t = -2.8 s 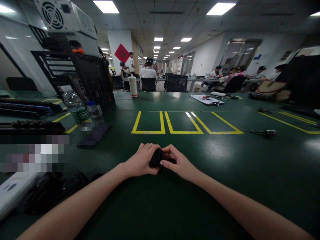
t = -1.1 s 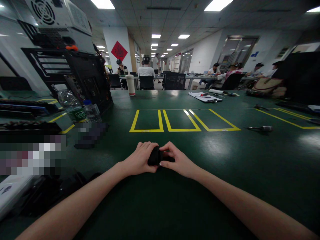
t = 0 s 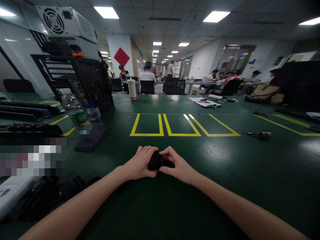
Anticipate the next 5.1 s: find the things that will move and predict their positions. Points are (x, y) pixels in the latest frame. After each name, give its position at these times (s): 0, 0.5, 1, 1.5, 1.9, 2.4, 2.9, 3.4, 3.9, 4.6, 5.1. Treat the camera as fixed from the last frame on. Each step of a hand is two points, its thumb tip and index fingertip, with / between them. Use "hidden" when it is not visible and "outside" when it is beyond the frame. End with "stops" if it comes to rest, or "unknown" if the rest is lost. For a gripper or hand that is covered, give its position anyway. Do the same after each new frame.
right hand: (161, 169)/(161, 156) (161, 165)/(160, 157) (161, 165)/(159, 156) (161, 164)/(160, 154) (162, 169)/(162, 158) (159, 163)/(158, 156) (159, 161)/(158, 156) (160, 166)/(159, 158) (160, 163)/(159, 155) stops

